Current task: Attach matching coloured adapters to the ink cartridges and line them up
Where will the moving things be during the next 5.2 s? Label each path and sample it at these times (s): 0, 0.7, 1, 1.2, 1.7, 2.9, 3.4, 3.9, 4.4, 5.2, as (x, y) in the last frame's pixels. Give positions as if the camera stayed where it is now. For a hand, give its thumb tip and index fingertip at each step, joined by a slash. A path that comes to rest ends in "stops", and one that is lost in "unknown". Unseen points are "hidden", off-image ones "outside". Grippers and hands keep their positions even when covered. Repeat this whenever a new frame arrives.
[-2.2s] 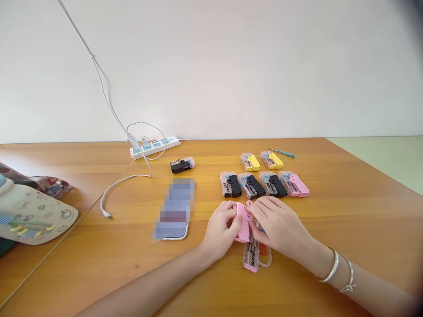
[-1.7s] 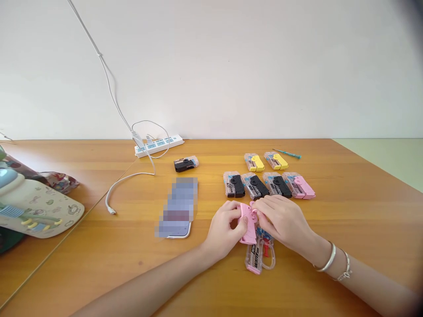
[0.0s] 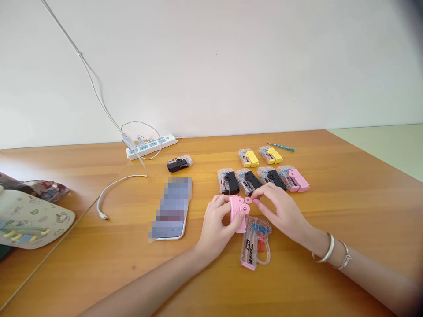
clear cartridge body with pink end: (254, 243) (254, 243) (254, 243) (254, 243) (254, 243) (254, 243) (259, 247) (252, 233) (229, 202) (236, 212)
pink plastic adapter: (238, 213) (251, 222) (247, 218) (247, 217) (246, 216) (248, 216) (265, 196) (269, 190) (255, 204) (256, 214)
small pink round cap: (248, 200) (253, 200) (255, 200) (251, 207) (249, 206) (250, 208) hidden hidden hidden hidden
left hand: (242, 211)/(247, 216) (247, 224)/(262, 226) (244, 222)/(260, 223) (246, 221)/(259, 223) (245, 221)/(258, 222) (254, 223)/(257, 221) (250, 229)/(256, 206) (250, 233)/(252, 214) (229, 198)/(223, 183) (241, 209)/(240, 199)
right hand: (255, 200)/(252, 204) (253, 200)/(253, 207) (256, 196)/(256, 198) (255, 206)/(254, 207) (256, 205)/(250, 209) (258, 211)/(257, 213) (263, 194)/(257, 189) (263, 187)/(259, 180) (248, 208)/(247, 199) (240, 226)/(246, 207)

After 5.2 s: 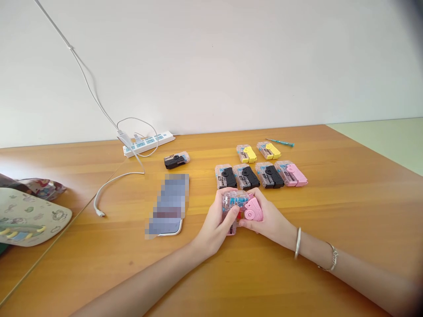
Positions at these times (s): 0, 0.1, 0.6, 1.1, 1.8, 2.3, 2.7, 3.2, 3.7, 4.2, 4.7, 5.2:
clear cartridge body with pink end: (233, 207) (233, 207) (235, 212) (236, 212) (235, 213) (244, 206) (252, 200) (320, 161) (309, 173) stops
pink plastic adapter: (253, 209) (253, 209) (251, 216) (252, 217) (250, 215) (254, 213) (263, 206) (330, 167) (320, 175) stops
clear cartridge body with pink end: (286, 173) (286, 173) (286, 173) (286, 173) (286, 173) (286, 173) (286, 173) (286, 173) (286, 173) (287, 173) (280, 170) (238, 221)
pink plastic adapter: (297, 175) (297, 175) (297, 175) (297, 175) (297, 175) (297, 175) (297, 175) (297, 175) (297, 175) (297, 175) (291, 171) (254, 221)
left hand: (237, 204)/(237, 195) (237, 204)/(236, 196) (238, 208)/(236, 207) (239, 210)/(237, 208) (239, 208)/(237, 210) (242, 212)/(242, 212) (244, 214)/(247, 198) (245, 231)/(253, 239) (245, 233)/(253, 241) (250, 242)/(257, 248) (246, 220)/(251, 217) (244, 213)/(241, 192)
right hand: (236, 221)/(243, 202) (236, 222)/(243, 203) (235, 234)/(237, 207) (236, 238)/(235, 206) (236, 234)/(235, 206) (242, 215)/(238, 200) (252, 197)/(249, 190) (322, 151)/(317, 150) (308, 163)/(302, 160) (285, 189)/(280, 166) (271, 189)/(277, 160) (241, 243)/(232, 200)

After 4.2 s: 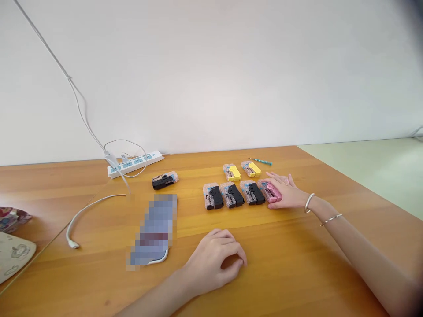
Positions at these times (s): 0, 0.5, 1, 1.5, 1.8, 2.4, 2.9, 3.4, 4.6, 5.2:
clear cartridge body with pink end: (267, 190) (259, 189) (223, 241) (222, 238) (221, 238) (227, 231) (238, 257) (230, 266) stops
pink plastic adapter: (276, 192) (268, 190) (238, 238) (236, 222) (236, 222) (243, 213) (251, 201) (241, 218) (222, 219) (220, 218)
left hand: (237, 262)/(244, 268) (232, 238)/(237, 235) (231, 231)/(227, 211) (227, 231)/(227, 215) (224, 226)/(227, 214) (230, 225)/(228, 208) (242, 259)/(244, 235) (237, 242)/(232, 217) (225, 224)/(227, 238) (220, 221)/(222, 238)
right hand: (267, 205)/(262, 184) (254, 206)/(257, 179) (229, 264)/(219, 219) (238, 226)/(231, 214) (238, 220)/(236, 215) (246, 212)/(239, 206) (252, 203)/(248, 194) (241, 219)/(239, 209) (233, 223)/(236, 229) (231, 223)/(229, 217)

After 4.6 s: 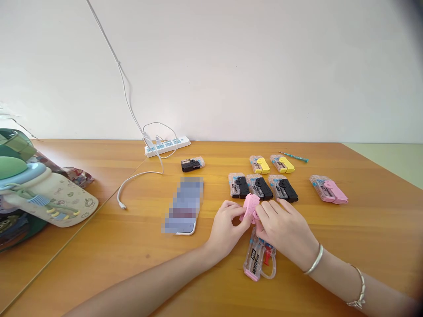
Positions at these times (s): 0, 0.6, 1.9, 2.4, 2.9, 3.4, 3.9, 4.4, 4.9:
pink plastic adapter: (251, 208) (247, 206) (256, 220) (251, 219) (246, 219) (246, 219) (250, 218) stops
small pink round cap: hidden hidden hidden hidden hidden hidden (277, 202) (290, 216) hidden
left hand: (251, 213)/(252, 227) (247, 210)/(247, 226) (248, 217)/(261, 222) (254, 215)/(259, 221) (251, 214)/(247, 229) (249, 210)/(245, 227) (249, 211)/(254, 224) (250, 212)/(253, 226) (253, 214)/(256, 224)
right hand: (261, 214)/(263, 220) (257, 214)/(255, 207) (267, 216)/(257, 211) (263, 217)/(259, 215) (253, 218)/(259, 221) (259, 214)/(258, 218) (282, 204)/(274, 205) (290, 212)/(278, 207) (271, 206)/(271, 209)

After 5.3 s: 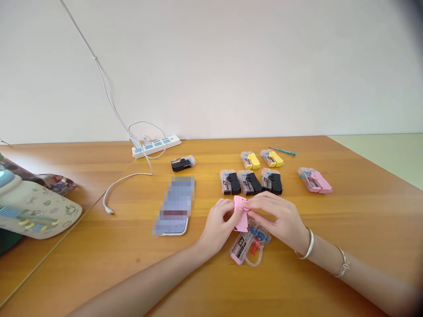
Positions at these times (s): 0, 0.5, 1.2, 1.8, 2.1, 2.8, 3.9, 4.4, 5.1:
pink plastic adapter: (241, 214) (241, 214) (241, 217) (239, 213) (239, 212) (244, 195) (247, 199) (249, 202) (245, 201)
small pink round cap: hidden hidden hidden hidden (283, 210) hidden (260, 215) (253, 212) (248, 210)
left hand: (242, 206)/(244, 219) (242, 205)/(244, 220) (245, 208)/(243, 223) (246, 213)/(239, 227) (245, 213)/(241, 223) (243, 207)/(251, 206) (245, 210)/(247, 220) (248, 214)/(240, 227) (244, 211)/(236, 226)
right hand: (250, 211)/(242, 208) (251, 211)/(247, 208) (252, 217)/(248, 220) (249, 215)/(256, 227) (249, 215)/(255, 226) (259, 205)/(252, 205) (261, 213)/(266, 214) (256, 210)/(257, 216) (248, 207)/(248, 211)

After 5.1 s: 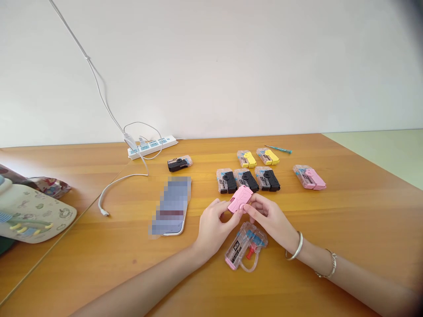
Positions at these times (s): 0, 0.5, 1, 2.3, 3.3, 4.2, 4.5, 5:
clear cartridge body with pink end: (246, 247) (246, 247) (246, 247) (231, 217) (233, 227) (240, 214) (263, 182) (285, 174)
pink plastic adapter: (241, 199) (242, 200) (248, 204) (251, 216) (253, 229) (252, 215) (273, 186) (293, 175)
left hand: (240, 209)/(232, 224) (241, 211)/(236, 226) (246, 215)/(244, 224) (228, 200)/(227, 197) (235, 207)/(239, 205) (234, 205)/(235, 199) (238, 210)/(243, 207) (242, 222)/(250, 231)
right hand: (244, 205)/(244, 209) (244, 206)/(248, 215) (245, 205)/(246, 202) (244, 228)/(241, 215) (247, 236)/(236, 224) (244, 218)/(240, 203) (265, 184)/(265, 175) (287, 169)/(291, 165)

